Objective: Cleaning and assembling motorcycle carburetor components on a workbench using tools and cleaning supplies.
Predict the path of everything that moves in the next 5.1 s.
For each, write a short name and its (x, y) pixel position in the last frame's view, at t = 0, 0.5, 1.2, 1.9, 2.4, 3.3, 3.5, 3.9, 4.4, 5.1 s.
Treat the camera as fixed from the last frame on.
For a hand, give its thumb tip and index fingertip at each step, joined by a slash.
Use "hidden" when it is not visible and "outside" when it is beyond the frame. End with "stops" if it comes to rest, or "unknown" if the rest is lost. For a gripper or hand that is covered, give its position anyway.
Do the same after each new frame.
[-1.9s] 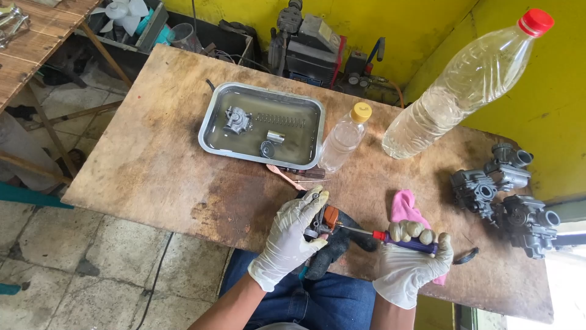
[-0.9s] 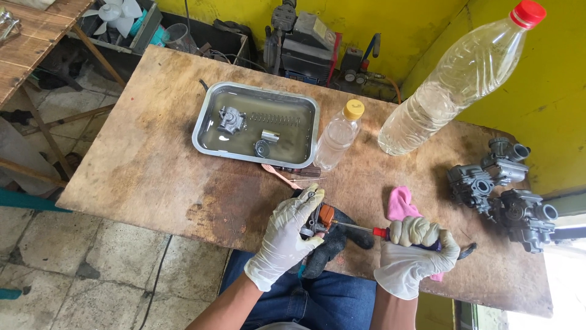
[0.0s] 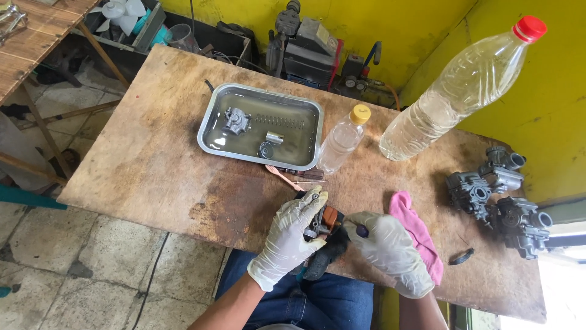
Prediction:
purple-handled screwdriver: (363, 231) (354, 230) (352, 231) (353, 232) (352, 232) (354, 232) (342, 241) (339, 243) (332, 199) (335, 185)
right hand: (351, 231)/(347, 226) (340, 229)/(341, 232) (344, 227)/(343, 229) (342, 228)/(338, 222) (340, 229)/(338, 219) (348, 229)/(341, 222) (333, 238)/(339, 236) (336, 242)/(342, 239) (332, 196)/(329, 192) (353, 188)/(345, 177)

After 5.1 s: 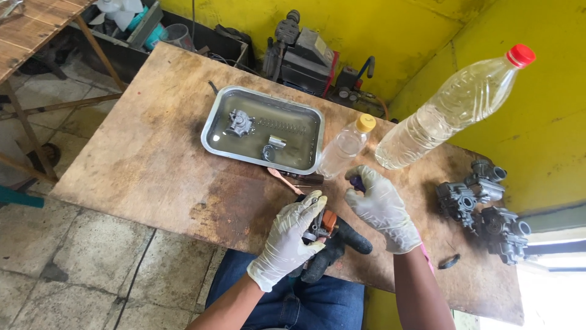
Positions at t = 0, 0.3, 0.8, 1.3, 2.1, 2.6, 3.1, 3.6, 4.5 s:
purple-handled screwdriver: (358, 184) (401, 225) (368, 202) stops
thin metal needle: (311, 186) (311, 186) (311, 186) (318, 183) (342, 213) (345, 218) (344, 221) (343, 226) hidden
right hand: (355, 192)/(346, 181) (332, 193)/(342, 187) (328, 199)/(329, 192) (337, 195)/(333, 194) (345, 219)/(349, 217) (344, 226)/(347, 216) (362, 219)/(364, 199) (348, 229)/(356, 215) (334, 229)/(333, 219)

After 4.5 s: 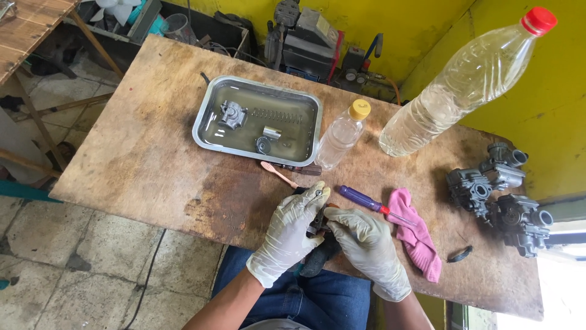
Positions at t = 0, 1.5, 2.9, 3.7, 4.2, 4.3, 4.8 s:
grey carburetor body: (315, 221) (305, 211) (312, 217) (313, 217) (304, 210) stops
orange carburetor float: (331, 207) (320, 207) (303, 148) (290, 137) (291, 147) stops
left hand: (320, 235)/(330, 191) (321, 225)/(312, 180) (321, 233)/(318, 194) (324, 232)/(318, 194) (319, 232)/(312, 183) stops
right hand: (329, 224)/(327, 215) (326, 231)/(335, 204) (302, 165)/(312, 151) (303, 142)/(311, 146) (344, 186)/(346, 182) (343, 216)/(340, 203) (329, 231)/(337, 222)

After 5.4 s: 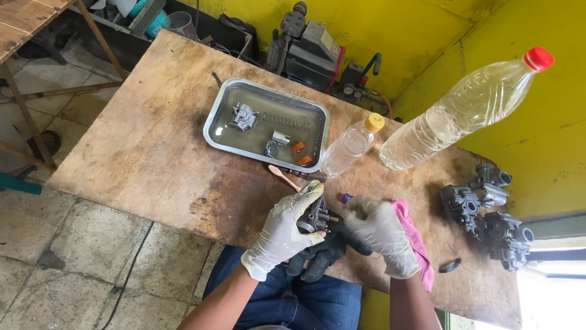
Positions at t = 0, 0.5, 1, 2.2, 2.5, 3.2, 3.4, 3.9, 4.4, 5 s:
grey carburetor body: (314, 215) (315, 224) (316, 224) (318, 221) (319, 222) (320, 222) (320, 224) (312, 218) (312, 196) (272, 128)
left hand: (326, 237)/(324, 188) (327, 239)/(326, 199) (326, 238)/(328, 200) (323, 238)/(327, 196) (324, 236)/(327, 196) (323, 238)/(327, 197) (332, 245)/(324, 195) (281, 229)/(278, 195) (275, 213)/(270, 188) (290, 221)/(284, 198)
right hand: (345, 223)/(346, 215) (302, 153)/(305, 152) (352, 187)/(342, 161) (335, 225)/(338, 237) (336, 233)/(329, 220) (331, 228)/(324, 220) (332, 225)/(328, 224) (339, 222)/(331, 225) (336, 199)/(332, 207) (282, 123)/(290, 130)

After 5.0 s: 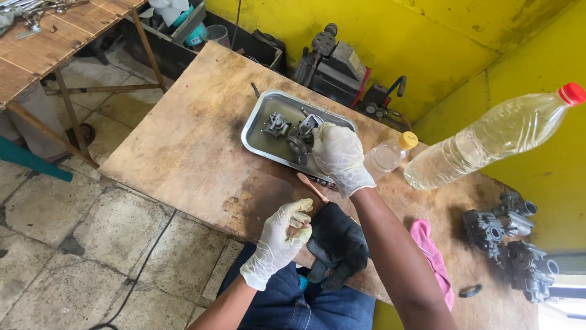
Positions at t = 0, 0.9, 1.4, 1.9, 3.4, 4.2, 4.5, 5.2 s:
grey carburetor body: (304, 138) (301, 134) (285, 131) stops
black work glove: (337, 243) (337, 243) (337, 243) (337, 243) (307, 251) (260, 208) (222, 196) (300, 217)
left hand: (317, 227)/(312, 204) (318, 228)/(314, 205) (318, 228)/(313, 208) (321, 227)/(316, 209) (283, 212)/(290, 197) (208, 215)/(213, 197) (184, 222)/(189, 205) (187, 216)/(190, 202)
right hand: (314, 134)/(321, 141) (302, 162)/(304, 152) (287, 166)/(292, 157) (347, 215)/(348, 205) (311, 266)/(310, 246) (258, 224)/(261, 201) (222, 215)/(220, 192) (300, 226)/(303, 208)

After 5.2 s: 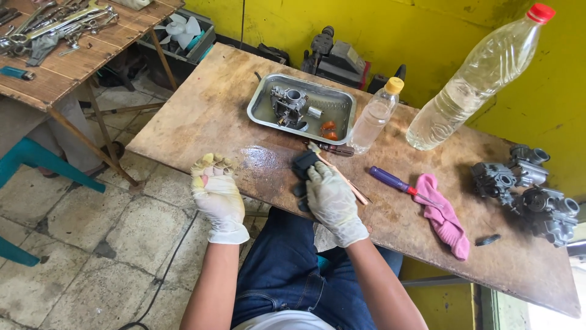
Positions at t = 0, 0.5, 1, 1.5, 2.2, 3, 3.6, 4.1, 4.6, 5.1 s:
black work glove: (305, 168) (297, 161) (247, 154) (309, 186) (392, 213) (316, 187) (279, 170) (297, 181) stops
pink toothbrush: (341, 175) (341, 175) (341, 175) (341, 175) (341, 175) (341, 175) (341, 175) (284, 141) (292, 148) (331, 134)
left hand: (204, 174)/(206, 160) (211, 177)/(213, 165) (205, 178)/(202, 163) (215, 175)/(218, 163) (239, 174)/(245, 164) (240, 172)/(248, 159) (242, 173)/(250, 160) (249, 174)/(253, 161) (248, 176)/(253, 161) (252, 177)/(258, 164)
right hand: (308, 185)/(309, 169) (296, 174)/(297, 160) (254, 170)/(249, 158) (319, 204)/(313, 192) (400, 233)/(398, 217) (323, 203)/(319, 190) (283, 185)/(279, 176) (304, 161)/(301, 152) (318, 156)/(312, 150) (348, 141)/(348, 134)

